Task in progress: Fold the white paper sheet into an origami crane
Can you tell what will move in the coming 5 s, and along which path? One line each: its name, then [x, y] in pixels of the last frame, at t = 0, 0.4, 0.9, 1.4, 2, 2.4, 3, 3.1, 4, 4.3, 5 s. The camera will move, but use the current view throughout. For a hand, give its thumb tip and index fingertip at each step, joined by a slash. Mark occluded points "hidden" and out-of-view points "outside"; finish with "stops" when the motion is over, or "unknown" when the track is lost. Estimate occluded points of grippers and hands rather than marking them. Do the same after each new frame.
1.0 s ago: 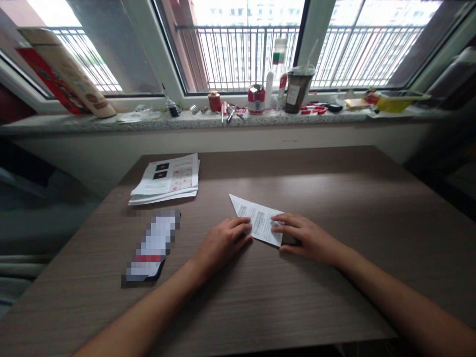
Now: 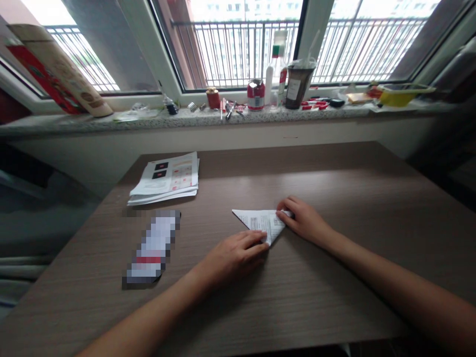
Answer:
left hand: [261, 260]/[269, 250] [262, 259]/[268, 251] [263, 260]/[273, 247] [263, 259]/[273, 247] [263, 259]/[274, 245] [264, 263]/[273, 242] [262, 264]/[271, 243] [262, 265]/[271, 244] [263, 265]/[271, 245] [265, 267]/[273, 242] [267, 270]/[274, 243]
right hand: [279, 212]/[279, 214] [274, 211]/[275, 212] [274, 210]/[274, 212] [273, 210]/[275, 211] [272, 210]/[274, 210] [273, 210]/[274, 210] [283, 254]/[270, 241] [283, 253]/[269, 241] [293, 216]/[283, 201] [293, 216]/[287, 210] [273, 221]/[275, 223]

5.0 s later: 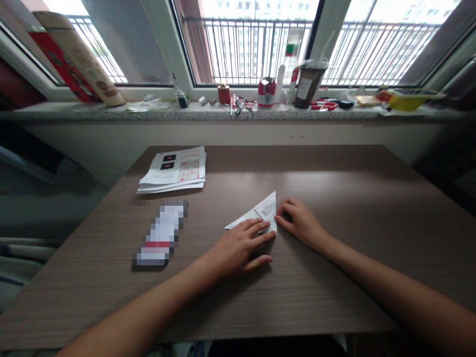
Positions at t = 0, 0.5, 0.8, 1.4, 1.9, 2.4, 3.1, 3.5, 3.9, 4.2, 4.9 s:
folded white printed paper: [262, 214] [261, 216] [261, 216] [261, 218] [263, 216] [268, 207] [265, 209] [269, 213] [270, 212] [271, 211] [274, 205]
left hand: [271, 261]/[278, 236] [271, 264]/[277, 236] [270, 267]/[277, 235] [263, 259]/[276, 235] [261, 251]/[273, 234] [261, 232]/[256, 213] [266, 228]/[265, 208] [265, 227]/[268, 215] [267, 228]/[268, 215] [265, 222]/[269, 217] [264, 213]/[266, 216]
right hand: [277, 217]/[279, 218] [276, 189]/[277, 192] [278, 188]/[278, 190] [274, 231]/[262, 211] [275, 228]/[272, 196] [289, 236]/[279, 219] [287, 222]/[277, 207] [288, 222]/[277, 212] [288, 218]/[278, 211] [288, 216]/[279, 209] [281, 232]/[270, 215]

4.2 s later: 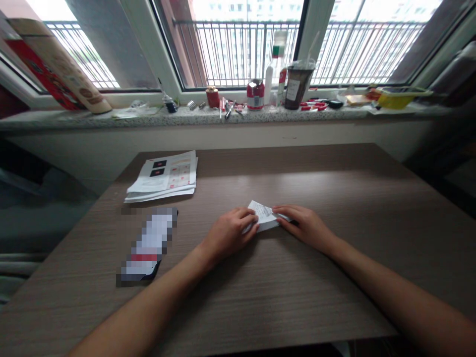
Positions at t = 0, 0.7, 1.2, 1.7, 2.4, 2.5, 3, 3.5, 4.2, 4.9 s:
folded white printed paper: [263, 216] [265, 209] [263, 215] [261, 216] [259, 223] [259, 224] [258, 227] [260, 220] [264, 215] [259, 212]
left hand: [257, 227]/[261, 222] [255, 219]/[257, 221] [251, 220]/[260, 217] [248, 220]/[254, 219] [253, 229]/[257, 226] [250, 227]/[254, 228] [244, 231]/[256, 228] [252, 231]/[255, 226] [248, 228]/[253, 226] [250, 216]/[247, 205]
right hand: [280, 221]/[271, 214] [273, 237]/[262, 221] [270, 229]/[264, 221] [275, 226]/[270, 225] [271, 226]/[259, 222] [272, 226]/[260, 223] [279, 226]/[269, 226] [279, 223]/[268, 223] [278, 226]/[270, 223] [272, 216]/[273, 216]

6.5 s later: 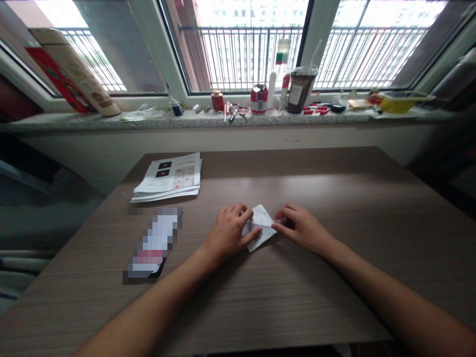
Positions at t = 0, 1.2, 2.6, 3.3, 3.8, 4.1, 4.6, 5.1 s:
folded white printed paper: [259, 227] [264, 240] [263, 224] [265, 223] [268, 213] [269, 214] stops
left hand: [260, 230]/[255, 217] [263, 227]/[260, 223] [253, 215]/[257, 212] [256, 218]/[264, 206] [262, 228]/[263, 211] [263, 231]/[267, 215] [262, 237]/[270, 222] [260, 241]/[272, 227]
right hand: [275, 226]/[278, 224] [270, 220]/[268, 221] [271, 221]/[262, 208] [272, 221]/[263, 205] [271, 219]/[263, 200] [276, 219]/[260, 203] [267, 222]/[261, 202] [275, 211]/[272, 194]

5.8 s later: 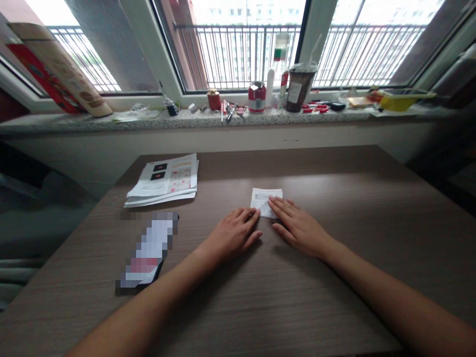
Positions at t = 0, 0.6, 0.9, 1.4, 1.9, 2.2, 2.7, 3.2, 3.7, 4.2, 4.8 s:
folded white printed paper: [266, 202] [263, 199] [263, 199] [267, 204] [265, 210] [262, 211] [262, 216] [262, 215] [260, 215] [261, 215] [268, 218]
left hand: [261, 234]/[263, 213] [258, 233]/[260, 213] [260, 233]/[262, 213] [258, 229]/[259, 212] [258, 229]/[260, 211] [257, 227]/[258, 208] [248, 225]/[261, 212] [254, 229]/[263, 218] [260, 235]/[262, 220] [259, 234]/[264, 221] [265, 245]/[273, 228]
right hand: [273, 227]/[266, 202] [274, 239]/[269, 213] [280, 236]/[275, 212] [277, 239]/[269, 224] [280, 229]/[270, 214] [278, 234]/[267, 223] [281, 230]/[269, 217] [280, 231]/[271, 227] [282, 225]/[272, 219] [283, 223]/[276, 222] [279, 213]/[279, 217]

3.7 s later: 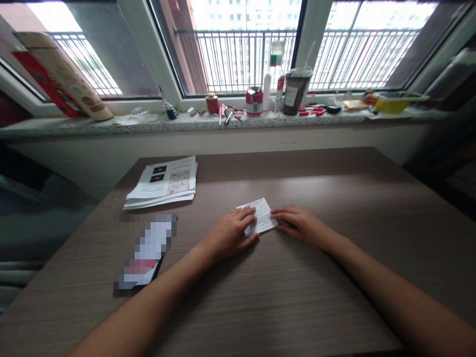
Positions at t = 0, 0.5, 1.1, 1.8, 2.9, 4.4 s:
folded white printed paper: [257, 216] [258, 217] [265, 220] [266, 222] stops
left hand: [257, 236]/[259, 221] [257, 236]/[261, 222] [262, 247]/[270, 230] [265, 248]/[273, 231] [267, 252]/[274, 234] [264, 256]/[275, 245]
right hand: [279, 227]/[269, 220] [280, 225]/[273, 223] [276, 215]/[276, 218] [276, 216]/[275, 218] [273, 213]/[275, 216] [273, 211]/[275, 215]

